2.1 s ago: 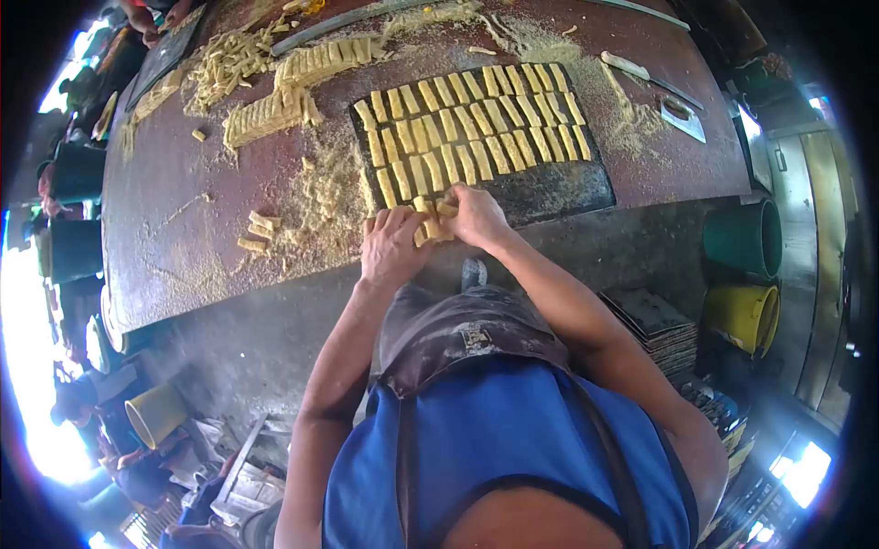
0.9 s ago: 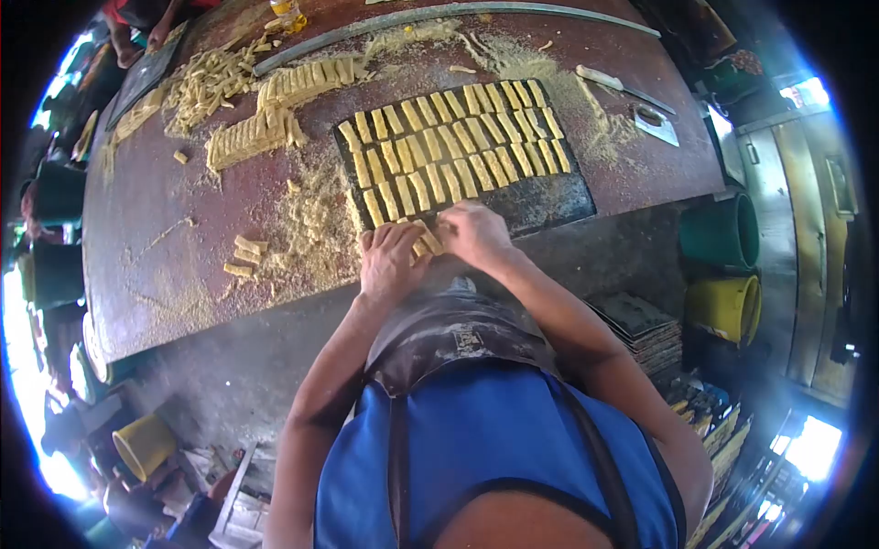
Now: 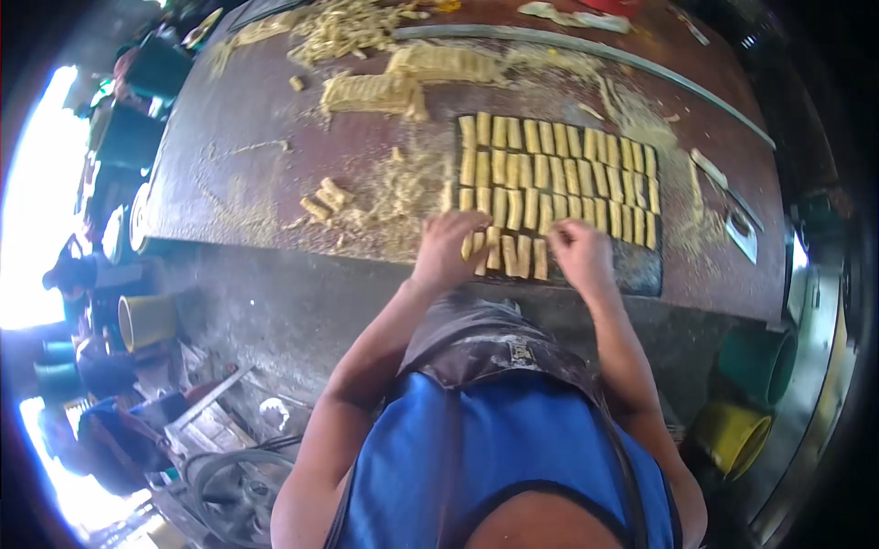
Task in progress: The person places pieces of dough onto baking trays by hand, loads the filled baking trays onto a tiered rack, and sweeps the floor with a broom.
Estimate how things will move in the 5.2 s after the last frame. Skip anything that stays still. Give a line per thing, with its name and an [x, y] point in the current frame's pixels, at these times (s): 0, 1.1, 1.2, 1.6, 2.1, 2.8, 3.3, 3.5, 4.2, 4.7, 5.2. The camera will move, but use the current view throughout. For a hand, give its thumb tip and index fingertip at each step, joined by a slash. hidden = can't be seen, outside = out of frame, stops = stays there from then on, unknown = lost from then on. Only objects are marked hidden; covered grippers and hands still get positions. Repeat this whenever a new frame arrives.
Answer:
few dough strips: [332, 194] [389, 165] [451, 176] [572, 252] [585, 262] [583, 262] [583, 262] [583, 262] hidden hidden hidden
dough strip: [315, 210] [318, 191] [357, 188] [556, 248] [562, 267] [557, 260] hidden hidden hidden hidden hidden
left hand: [487, 248]/[484, 218] [322, 182]/[318, 173] [365, 180]/[357, 168] [561, 256]/[557, 239] [558, 286]/[562, 266] [558, 281]/[561, 260] [573, 285]/[574, 262] [515, 234]/[509, 211] [326, 209]/[322, 202] [312, 148]/[316, 153] [339, 94]/[339, 89]
right hand: [552, 232]/[556, 227] [384, 161]/[391, 156] [447, 171]/[454, 165] [570, 254]/[580, 253] [589, 259]/[594, 261] [600, 256]/[602, 256] [588, 265]/[593, 262] [586, 229]/[590, 227] [401, 82]/[408, 93] [393, 86]/[409, 92] [389, 97]/[413, 91]

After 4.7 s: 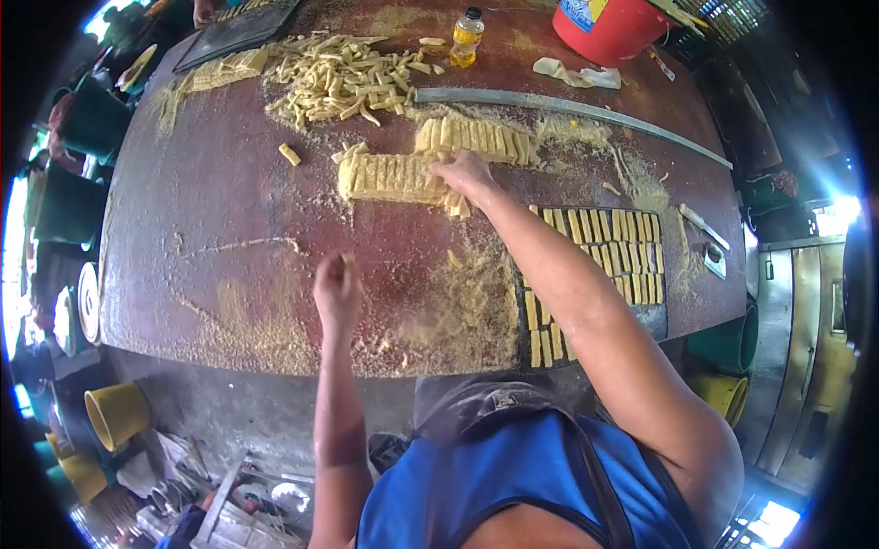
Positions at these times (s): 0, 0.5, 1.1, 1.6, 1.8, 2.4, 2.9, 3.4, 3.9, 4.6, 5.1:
dark baking tray with rows of dough strips: [596, 279] [596, 279] [596, 279] [596, 279] [596, 279] [596, 279] [596, 279] [596, 279] [596, 279] [597, 283] [584, 293]
sliced slab of dough strips: [396, 178] [411, 197] [427, 274] [427, 274] [427, 274] [427, 274] [414, 281] [442, 278] stops
dough strip: hidden hidden [494, 214] [647, 329] [639, 310] [644, 327] stops
dough strip: hidden hidden [395, 251] [581, 298] [622, 309] [634, 325] [634, 325] [634, 325] [634, 325] [634, 325] hidden
dough strip: hidden hidden hidden hidden hidden hidden [484, 268] [514, 265] [664, 317] [660, 322] hidden
left hand: [352, 259]/[351, 260] [364, 178]/[358, 170] [391, 246]/[382, 231] [622, 328]/[616, 314] [635, 325]/[633, 312] [624, 339]/[622, 323] [452, 257]/[442, 241] [476, 238]/[468, 223] [666, 321]/[659, 312] [534, 307]/[515, 299] [514, 290]/[495, 289]
right hand: [430, 169]/[448, 177] [435, 189]/[450, 175] [485, 226]/[484, 217] [645, 332]/[644, 321] [637, 321]/[640, 307] [657, 312]/[657, 306] [495, 254]/[481, 246] [523, 265]/[520, 262] [665, 315]/[668, 314] [672, 319]/[670, 323] [669, 330]/[656, 330]

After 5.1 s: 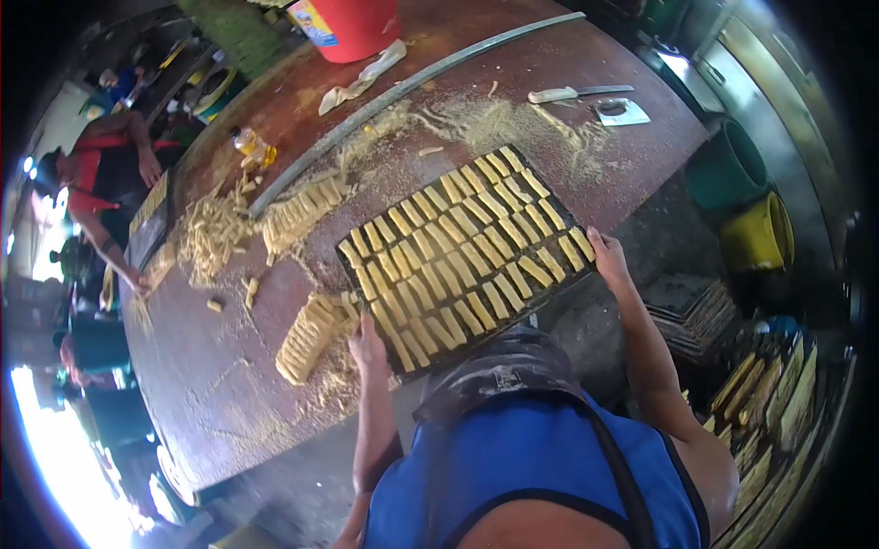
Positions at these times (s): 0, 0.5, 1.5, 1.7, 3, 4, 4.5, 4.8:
dark baking tray with rows of dough strips: [466, 261] [593, 267] [724, 308] [791, 309] hidden hidden hidden hidden
left hand: [363, 313]/[364, 317] [522, 238]/[509, 242] [652, 144]/[647, 128] [650, 69]/[641, 27] unknown
right hand: [589, 228]/[582, 237] [683, 344]/[669, 342] [730, 484]/[711, 473] unknown

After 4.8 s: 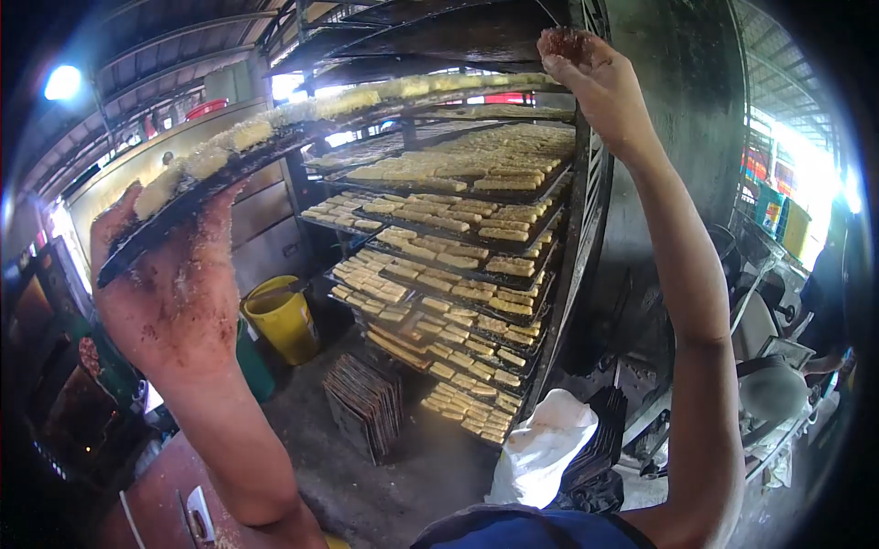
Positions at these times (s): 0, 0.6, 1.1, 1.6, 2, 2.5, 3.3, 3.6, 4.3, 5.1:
dark baking tray with rows of dough strips: [313, 121] [381, 67] [478, 48] [512, 66] hidden hidden hidden hidden hidden hidden
empty dark baking trays: hidden hidden hidden hidden hidden hidden [241, 462] [241, 462] [241, 462] [224, 501]
left hand: [127, 198]/[152, 170] [222, 95]/[232, 79] [413, 4]/outside [485, 43]/[486, 42] [503, 71]/[494, 70] [264, 476]/[253, 469] [244, 504]/[236, 504] [229, 462]/[223, 460] [186, 452]/[182, 448] [191, 455]/[183, 453]
right hand: [546, 59]/[543, 43] [533, 41]/[535, 27] [558, 52]/[556, 43] [577, 64]/[576, 53] [568, 81]/[567, 66] [514, 299]/[508, 285] [342, 417]/[344, 419] [355, 428]/[359, 431] [241, 428]/[242, 426] [218, 471]/[213, 465]

